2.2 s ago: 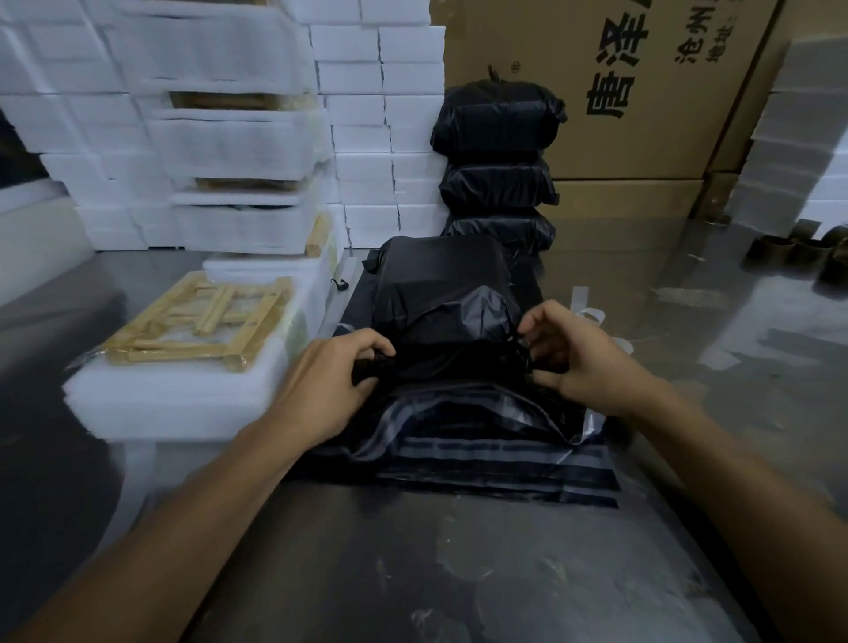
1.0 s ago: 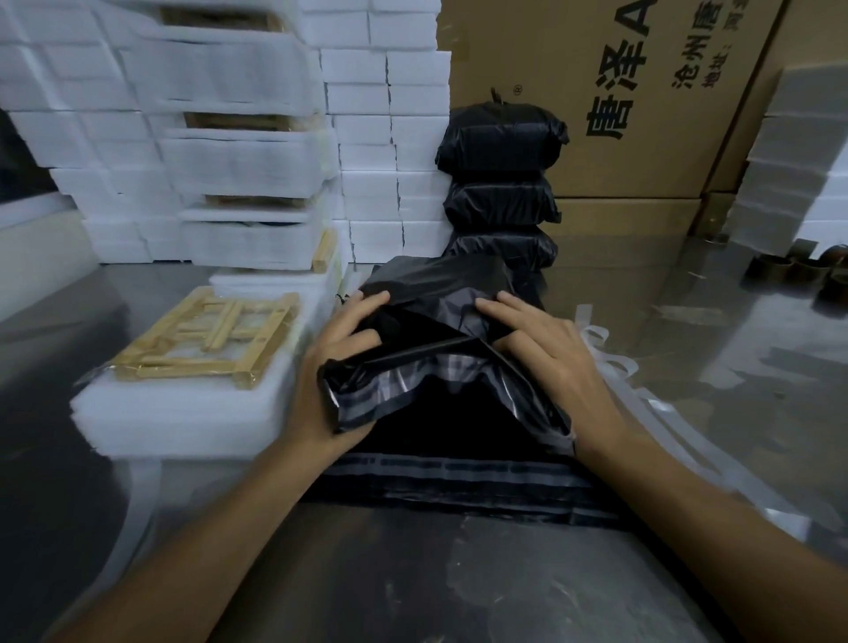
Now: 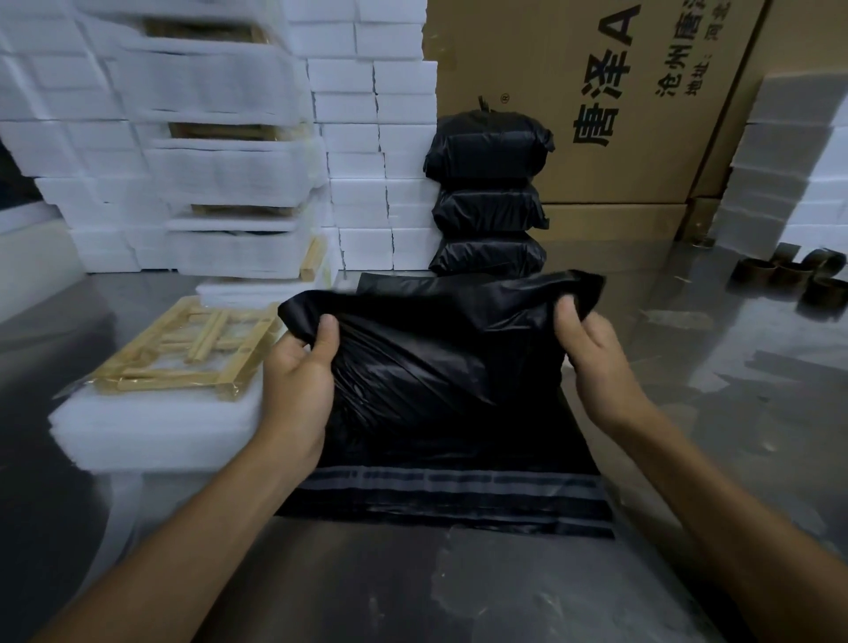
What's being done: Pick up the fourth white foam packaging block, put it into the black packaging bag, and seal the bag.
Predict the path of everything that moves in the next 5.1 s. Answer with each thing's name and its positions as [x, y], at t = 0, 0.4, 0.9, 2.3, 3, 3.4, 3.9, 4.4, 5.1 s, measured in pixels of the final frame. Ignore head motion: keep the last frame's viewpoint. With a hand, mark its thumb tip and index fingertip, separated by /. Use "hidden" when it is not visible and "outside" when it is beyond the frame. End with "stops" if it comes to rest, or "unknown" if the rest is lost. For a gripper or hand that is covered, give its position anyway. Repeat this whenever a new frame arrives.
filled black plastic mailer bag: [437, 351] [435, 366] [435, 360] [445, 352] [430, 353] [416, 356] [412, 360] [434, 350] [456, 351]
translucent adhesive backing strip: hidden hidden hidden [450, 333] [428, 319] [517, 334] [522, 353] [502, 315] [586, 273]
left hand: [330, 309]/[344, 333] [328, 305]/[354, 331] [329, 295]/[340, 317] [338, 329]/[338, 314] [342, 333]/[347, 303] [346, 322]/[339, 272] [352, 329]/[356, 284] [342, 326]/[353, 287] [340, 326]/[348, 287]
right hand: [528, 308]/[509, 322] [518, 318]/[511, 316] [536, 291]/[522, 320] [548, 312]/[552, 312] [466, 318]/[471, 316] [336, 310]/[346, 281] [381, 278]/[378, 295] [513, 296]/[512, 296] [577, 282]/[552, 306]

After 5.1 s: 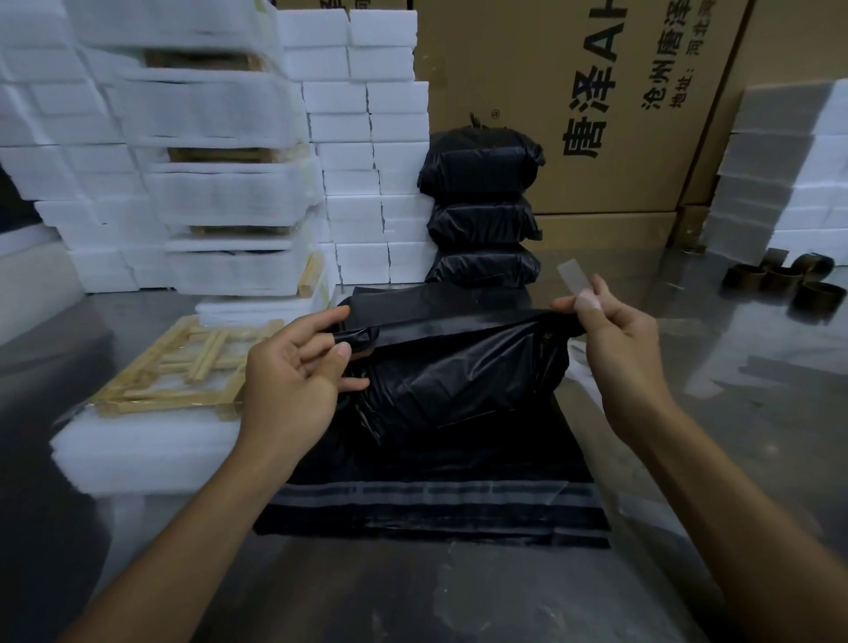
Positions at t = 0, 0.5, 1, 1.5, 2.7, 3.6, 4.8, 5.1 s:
filled black plastic mailer bag: [453, 365] [453, 365] [445, 362] [443, 364] [428, 369] [436, 395] [453, 390] [455, 390]
translucent adhesive backing strip: [578, 285] [583, 334] [587, 354] [589, 362] hidden hidden hidden hidden
left hand: [339, 343]/[345, 305] [333, 338]/[341, 300] [317, 328]/[327, 298] [313, 330]/[321, 294] [336, 334]/[272, 319] [309, 332]/[310, 378] [354, 373]/[341, 412] [367, 385]/[349, 425]
right hand: [569, 294]/[546, 319] [582, 372]/[582, 345] [592, 299]/[558, 307] [637, 331]/[631, 327] [487, 399]/[498, 396] [543, 310]/[521, 334] [514, 347]/[517, 377] [511, 353]/[558, 391]

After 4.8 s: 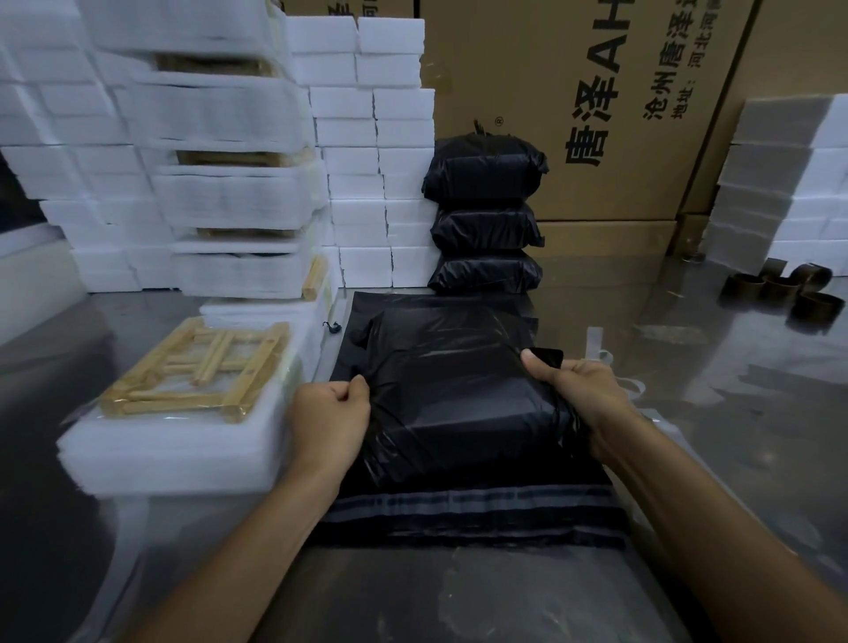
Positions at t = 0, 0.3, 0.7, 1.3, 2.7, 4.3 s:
filled black plastic mailer bag: [457, 395] [459, 395] [457, 392] [452, 389] [464, 338] [485, 109]
left hand: [358, 377]/[346, 416] [371, 389]/[353, 429] [386, 342]/[390, 353] [444, 380]/[420, 330] [435, 358]/[434, 346] [429, 363]/[414, 333]
right hand: [518, 353]/[520, 383] [515, 359]/[561, 397] [531, 328]/[527, 335] [462, 364]/[490, 327] [523, 337]/[507, 324] [475, 129]/[491, 124]

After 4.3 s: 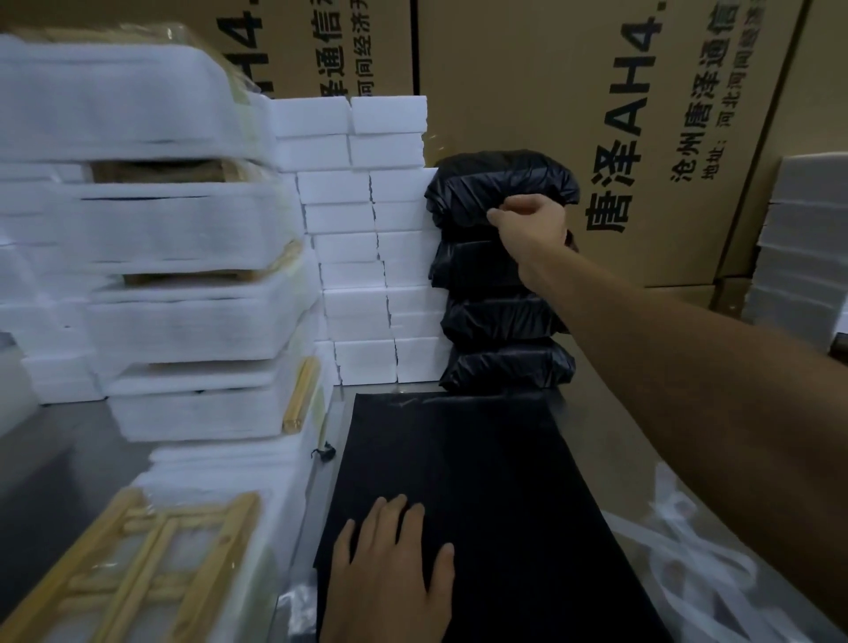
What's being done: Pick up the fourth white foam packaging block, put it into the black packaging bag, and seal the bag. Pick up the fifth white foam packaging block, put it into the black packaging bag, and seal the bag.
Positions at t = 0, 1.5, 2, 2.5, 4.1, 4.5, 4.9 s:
white foam block with wooden frame: [152, 577] hidden hidden [550, 483] [599, 624] [583, 642] [547, 586]
black plastic mailer bag: [470, 530] [470, 530] [470, 530] [470, 530] [403, 525] [416, 421] [472, 396]

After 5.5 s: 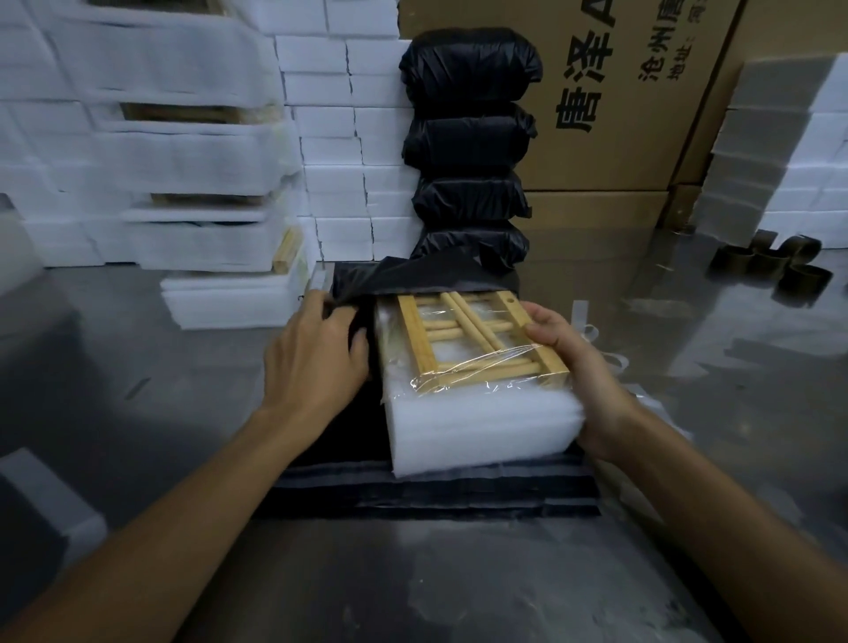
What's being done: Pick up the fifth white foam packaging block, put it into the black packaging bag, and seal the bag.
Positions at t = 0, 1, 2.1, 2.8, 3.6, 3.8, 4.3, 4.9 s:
white foam block with wooden frame: [477, 378] [459, 390] [461, 375] [461, 349] [455, 356] [455, 360] [434, 341] [430, 346]
left hand: [354, 330]/[346, 326] [365, 307]/[401, 270] [380, 439]/[376, 358] [422, 406]/[365, 406] [418, 390]/[368, 357] [421, 408]/[381, 355] [399, 379]/[355, 408] [463, 422]/[433, 391]
right hand: [521, 331]/[505, 307] [504, 350]/[481, 309] [527, 453]/[498, 335] [506, 387]/[512, 345] [478, 390]/[503, 330] [476, 406]/[502, 321] [460, 369]/[525, 389] [449, 373]/[469, 278]

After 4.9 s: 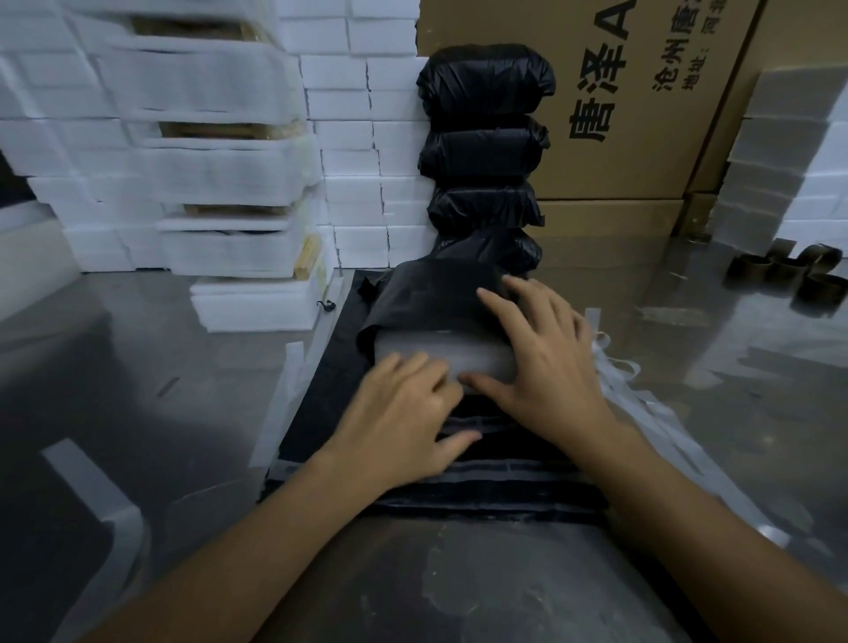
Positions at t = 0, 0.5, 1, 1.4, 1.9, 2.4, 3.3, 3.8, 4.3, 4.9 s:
white foam block with wooden frame: [444, 350] [435, 336] [435, 344] [435, 351] hidden hidden hidden hidden hidden hidden
black plastic mailer bag: [444, 302] [440, 297] [433, 300] [432, 289] [417, 312] [437, 321] [434, 322] [432, 327] [432, 326] [437, 344]
left hand: [475, 424]/[447, 394] [477, 416]/[465, 404] [428, 344]/[422, 313] [407, 320]/[399, 326] [460, 383]/[435, 377] [453, 361]/[394, 287] [351, 365]/[370, 362] [373, 375]/[376, 372] [376, 361]/[384, 372] [362, 410]/[368, 421]
right hand: [463, 376]/[482, 285] [461, 351]/[447, 275] [428, 337]/[435, 265] [423, 365]/[435, 285] [442, 347]/[447, 283] [480, 344]/[470, 332] [507, 355]/[504, 341] [503, 365]/[507, 364] [483, 373]/[487, 375] [538, 389]/[529, 402]

